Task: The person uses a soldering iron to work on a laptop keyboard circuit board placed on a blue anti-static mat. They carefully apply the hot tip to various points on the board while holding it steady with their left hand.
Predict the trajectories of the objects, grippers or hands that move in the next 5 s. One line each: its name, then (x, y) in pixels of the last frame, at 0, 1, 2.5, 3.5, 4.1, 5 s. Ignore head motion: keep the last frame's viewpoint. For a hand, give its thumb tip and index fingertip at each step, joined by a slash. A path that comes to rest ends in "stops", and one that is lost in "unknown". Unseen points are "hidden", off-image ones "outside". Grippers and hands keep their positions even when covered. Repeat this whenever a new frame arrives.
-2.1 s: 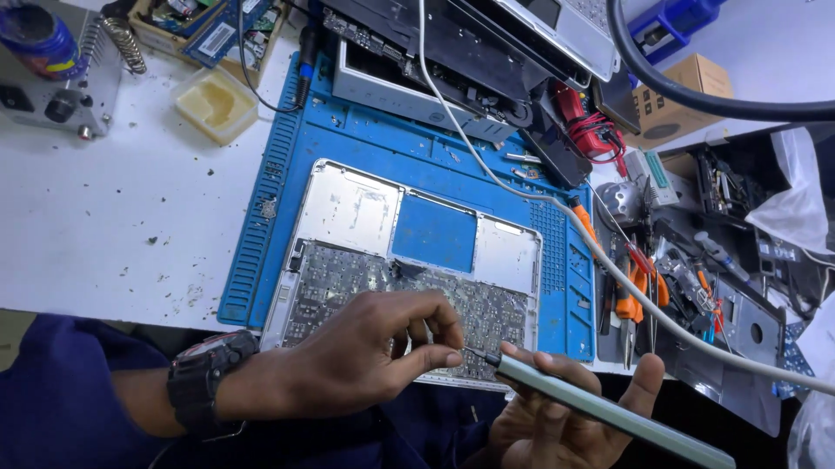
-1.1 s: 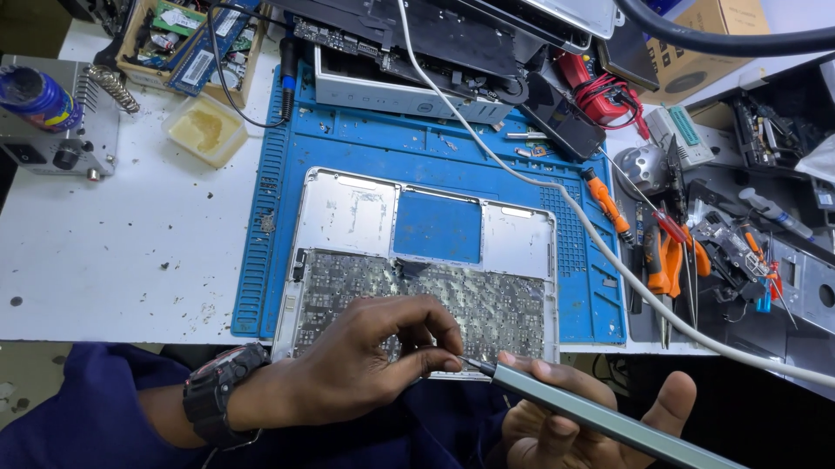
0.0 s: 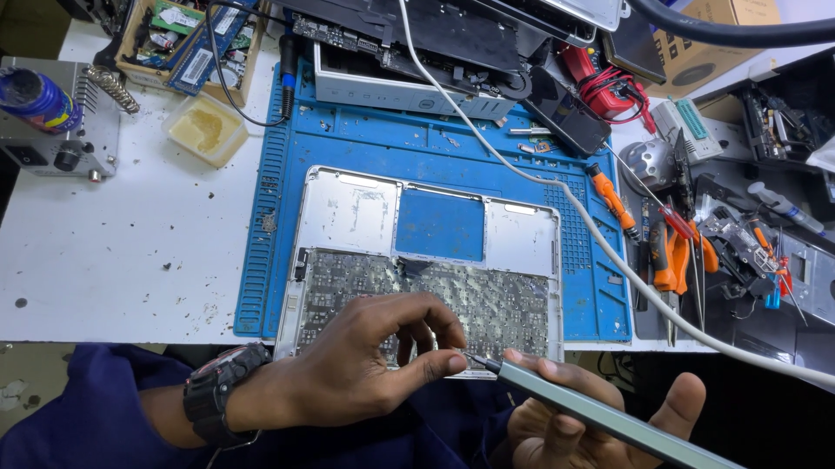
grey pen-style electric screwdriver: (613, 419) (615, 419) (618, 420) (669, 393) (697, 398) (675, 364)
left hand: (464, 362)/(458, 353) (460, 352)/(463, 348) (458, 358)/(460, 352) (450, 388)/(476, 346) (487, 386)/(512, 336) (509, 382)/(539, 333)
right hand: (566, 406)/(683, 382) (586, 421)/(688, 381) (553, 412)/(658, 369) (591, 370)/(670, 341) (627, 369)/(708, 349) (605, 347)/(637, 335)

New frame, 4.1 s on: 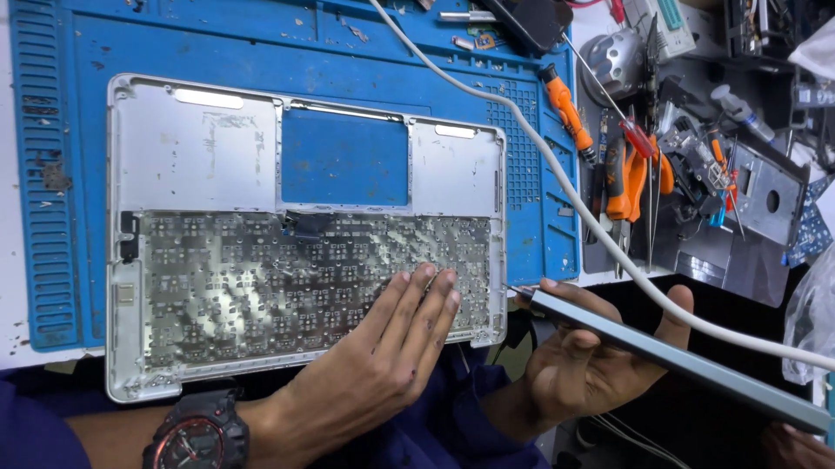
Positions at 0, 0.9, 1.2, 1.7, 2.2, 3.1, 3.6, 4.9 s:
grey pen-style electric screwdriver: (672, 357) (653, 323) (647, 326) (647, 334) (639, 340) (637, 300) (624, 294) (612, 333)
left hand: (433, 357)/(460, 296) (459, 346)/(493, 288) (464, 345)/(492, 287) (463, 340)/(495, 287) (465, 335)/(492, 281) (466, 335)/(492, 280) (464, 336)/(499, 285) (491, 332)/(506, 290)
right hand: (596, 328)/(686, 297) (572, 306)/(609, 288) (568, 305)/(606, 291) (562, 307)/(602, 295) (556, 307)/(594, 298) (540, 284)/(589, 276) (541, 286)/(574, 275) (616, 353)/(594, 296)

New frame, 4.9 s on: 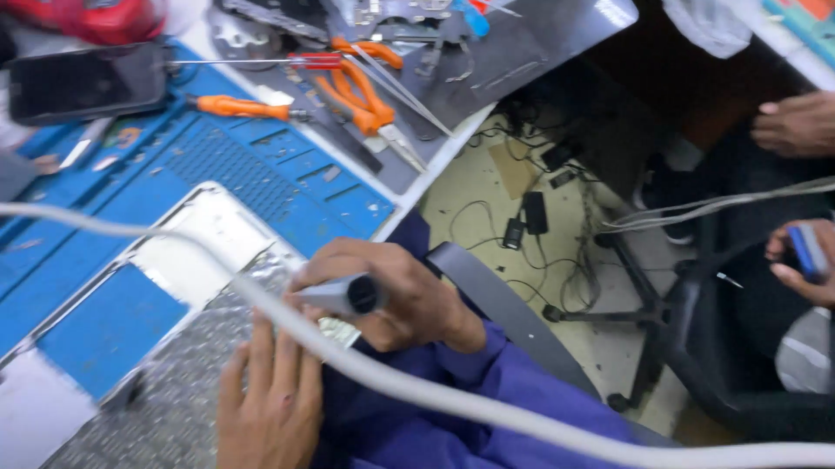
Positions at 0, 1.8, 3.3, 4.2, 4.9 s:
grey pen-style electric screwdriver: (339, 296) (430, 191) (459, 199) stops
left hand: (309, 356)/(309, 305) (261, 282)/(257, 218) (259, 172)/(277, 152) (242, 169)/(269, 151) (239, 171)/(277, 143)
right hand: (338, 318)/(305, 281) (391, 211)/(410, 177) (415, 210)/(434, 183) (411, 215)/(431, 183) (409, 215)/(430, 185)

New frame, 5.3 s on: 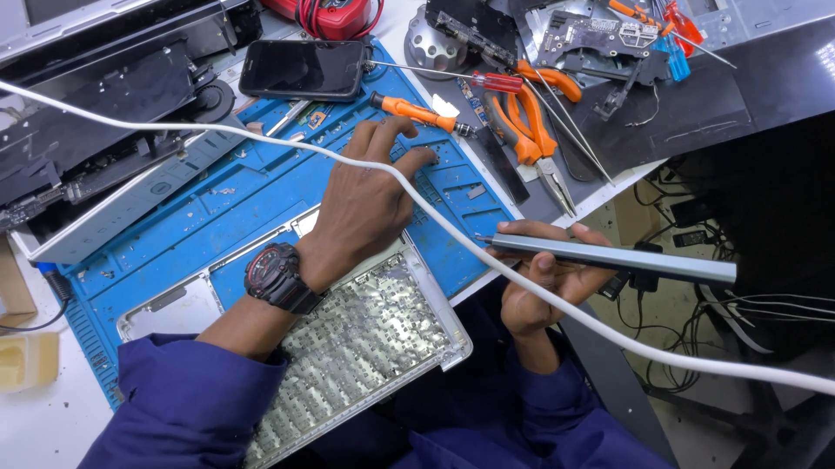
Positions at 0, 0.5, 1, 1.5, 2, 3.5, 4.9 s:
grey pen-style electric screwdriver: (609, 257) (610, 258) (609, 257) (617, 258) (545, 384) (473, 399) (423, 446)
left hand: (402, 166)/(435, 158) (425, 138)/(435, 137) (414, 142)/(433, 131) (364, 237)/(377, 235) (271, 468)/(249, 453) outside/(198, 455) outside/(194, 465)
right hand: (553, 256)/(581, 229) (556, 256)/(579, 232) (555, 255)/(579, 231) (550, 257)/(576, 232) (491, 420)/(518, 351) (450, 396)/(463, 313) outside/(430, 424)

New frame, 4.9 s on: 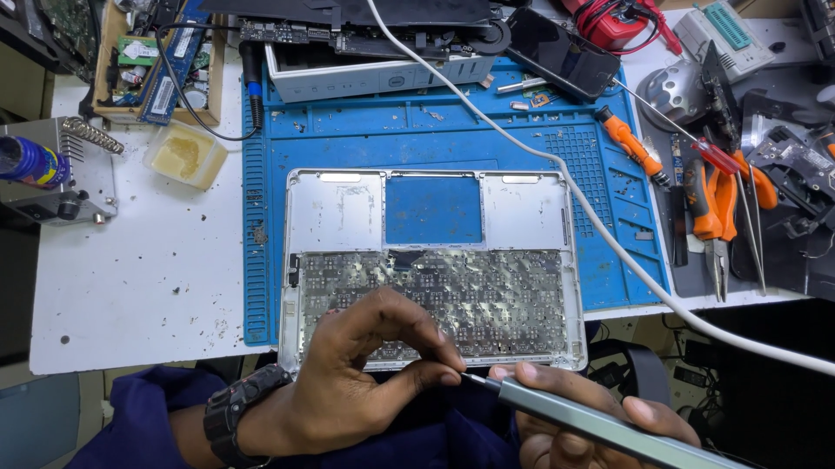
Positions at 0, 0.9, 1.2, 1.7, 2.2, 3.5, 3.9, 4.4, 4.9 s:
grey pen-style electric screwdriver: (621, 431) (618, 434) (733, 427) (791, 382) (830, 410) (688, 313) (675, 311) (671, 314) (661, 315)
left hand: (457, 374)/(435, 340) (461, 378)/(443, 341) (439, 374)/(448, 369) unknown
right hand: (634, 462)/(648, 415) (638, 393)/(525, 363) (675, 420)/(735, 403) (759, 372)/(826, 360) (779, 391)/outside (608, 302)/(675, 277) (599, 302)/(648, 285) (594, 302)/(642, 285) (585, 303)/(632, 287)

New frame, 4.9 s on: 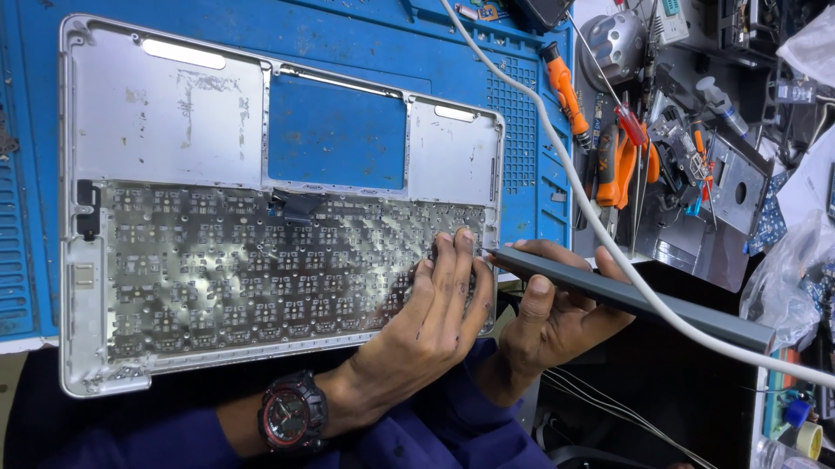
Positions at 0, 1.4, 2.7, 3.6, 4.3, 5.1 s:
grey pen-style electric screwdriver: (629, 296) (621, 292) (702, 336) (641, 261) (636, 247) (661, 245)
left hand: (477, 295)/(478, 257) (474, 295)/(473, 246) (475, 301)/(483, 250) (463, 288)/(505, 239) (460, 287)/(494, 230) (414, 301)/(475, 240)
right hand: (544, 276)/(598, 261) (528, 271)/(565, 259) (645, 297)/(686, 297) (620, 211)/(651, 228) (618, 205)/(646, 201) (627, 204)/(641, 195)

